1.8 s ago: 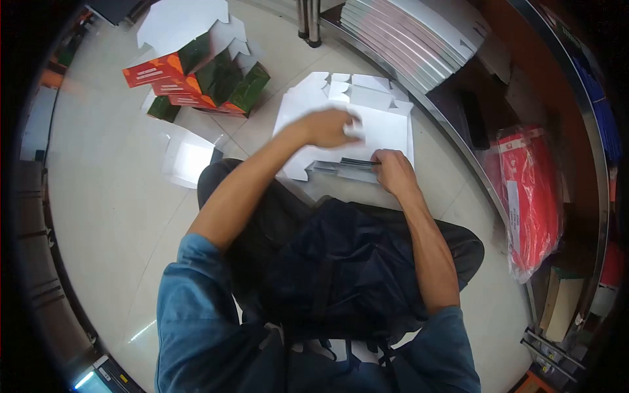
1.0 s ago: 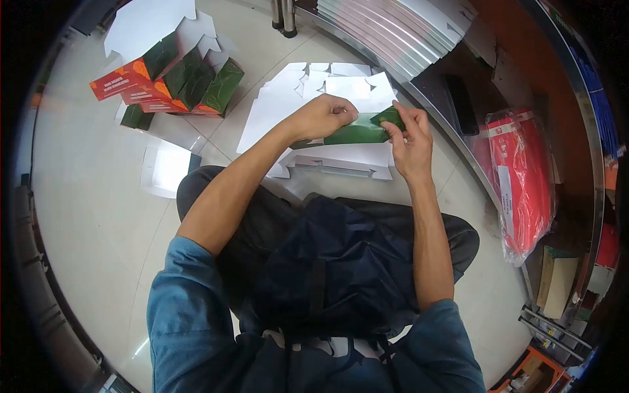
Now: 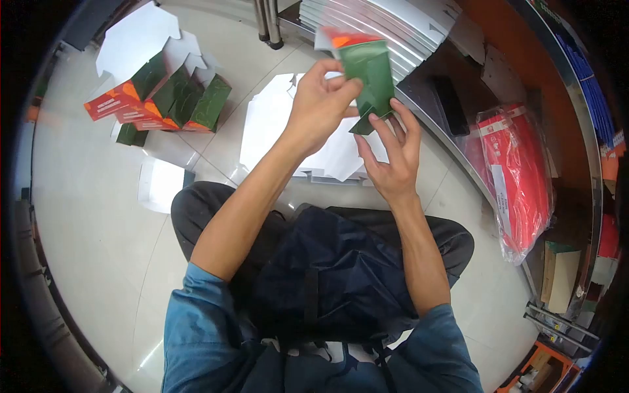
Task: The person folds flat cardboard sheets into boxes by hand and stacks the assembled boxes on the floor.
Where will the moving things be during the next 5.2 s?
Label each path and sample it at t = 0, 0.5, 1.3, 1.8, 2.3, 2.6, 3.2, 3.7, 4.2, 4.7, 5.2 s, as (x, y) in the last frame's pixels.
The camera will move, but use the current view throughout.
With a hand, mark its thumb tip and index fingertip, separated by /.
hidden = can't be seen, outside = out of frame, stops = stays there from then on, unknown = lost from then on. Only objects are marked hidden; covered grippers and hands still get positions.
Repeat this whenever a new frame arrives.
green and red cardboard box: (354, 103) (339, 119) (359, 114) (334, 113) (336, 104) (346, 85) (367, 112) (338, 122) (80, 69) (125, 48) (133, 50)
left hand: (360, 81)/(352, 69) (355, 95)/(360, 84) (380, 184)/(386, 169) (354, 91)/(359, 84) (362, 101)/(372, 99) (355, 110)/(353, 88) (350, 119)/(359, 98) (347, 130)/(340, 120) unknown
right hand: (359, 139)/(370, 114) (357, 145)/(358, 126) (414, 122)/(435, 92) (397, 132)/(398, 104) (367, 135)/(377, 104) (388, 128)/(394, 100) (371, 126)/(381, 119) (358, 146)/(353, 126) (342, 159)/(341, 144) (346, 178)/(344, 174) (342, 162)/(344, 159)

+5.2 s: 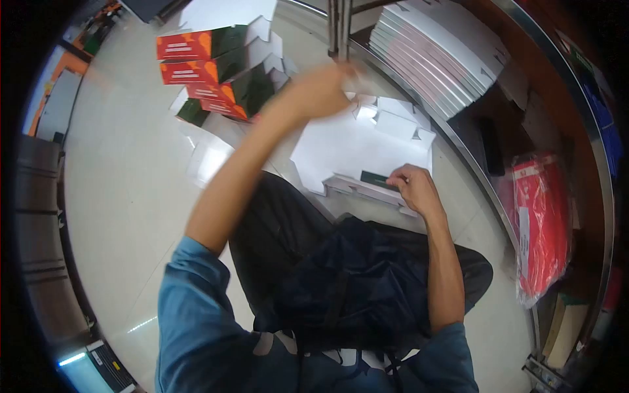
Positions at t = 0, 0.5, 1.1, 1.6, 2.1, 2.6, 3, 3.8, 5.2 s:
green and red cardboard box: (364, 149) (377, 149) (371, 162) (388, 158) (401, 147) (399, 142) (363, 104) (381, 131) (397, 148)
left hand: (363, 100)/(356, 73) (390, 144)/(388, 145) (401, 167)/(402, 171) (414, 142)/(413, 145) (415, 124)/(410, 114) (424, 148)/(420, 139) (416, 149)/(412, 137) (400, 116)/(404, 109) (402, 157)/(416, 135)
right hand: (391, 180)/(393, 178) (444, 173)/(445, 160) (418, 170)/(421, 165) (418, 159)/(435, 142) (408, 164)/(420, 142) (416, 160)/(426, 148) (432, 162)/(454, 129) (409, 171)/(412, 141) (427, 160)/(430, 146)

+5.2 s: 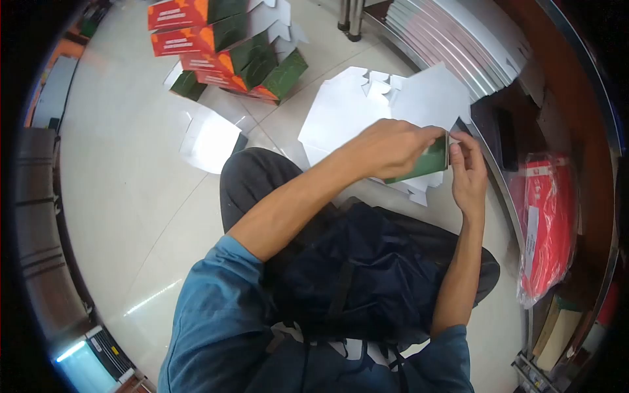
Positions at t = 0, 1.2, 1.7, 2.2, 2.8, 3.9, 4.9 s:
green and red cardboard box: (418, 133) (333, 103) (200, 123) (219, 123) stops
green and red cardboard box: (359, 123) (359, 123) (359, 123) (390, 137) (402, 126) (404, 119) (426, 118)
left hand: (422, 143)/(440, 120) (340, 129)/(339, 115) (224, 118)/(216, 124) (384, 165)/(373, 156) (412, 133)/(414, 135) (439, 78)/(437, 70) (446, 109)/(449, 111)
right hand: (448, 149)/(452, 134) (450, 163)/(445, 144) (398, 198)/(402, 183) (406, 188)/(406, 184) (451, 166)/(455, 154) (403, 157)/(429, 134) (433, 148)/(442, 129)

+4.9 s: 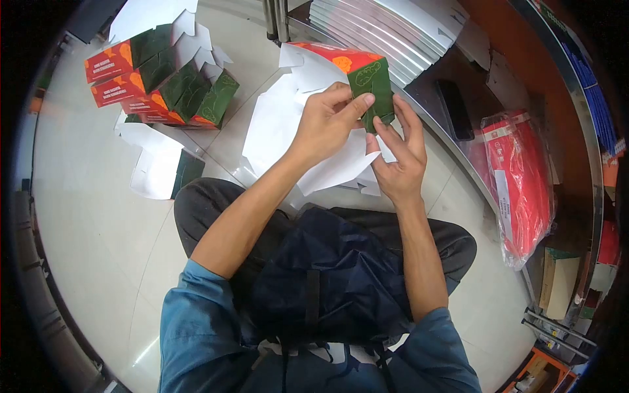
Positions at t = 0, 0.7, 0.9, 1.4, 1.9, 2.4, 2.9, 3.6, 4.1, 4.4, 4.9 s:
green and red cardboard box: (339, 113) (354, 105) (339, 127) (324, 138) (316, 108) (320, 116) (359, 93) (377, 110) (341, 128) (147, 161) (128, 155)
left hand: (369, 97)/(376, 97) (378, 182)/(388, 174) (379, 187)/(388, 180) (348, 91)/(358, 93) (353, 93)/(356, 88) (355, 96)/(361, 96) (349, 109)/(351, 79) (342, 120)/(369, 80) (347, 138)/(371, 117) (220, 205)/(197, 191) (151, 142)/(145, 144)
right hand: (367, 139)/(371, 118) (419, 124)/(451, 87) (403, 133)/(422, 92) (404, 134)/(394, 115) (377, 142)/(376, 116) (372, 137)/(374, 110) (389, 125)/(389, 120) (376, 124)/(388, 111) (358, 157)/(357, 137) (396, 171)/(375, 143) (335, 187)/(338, 182)

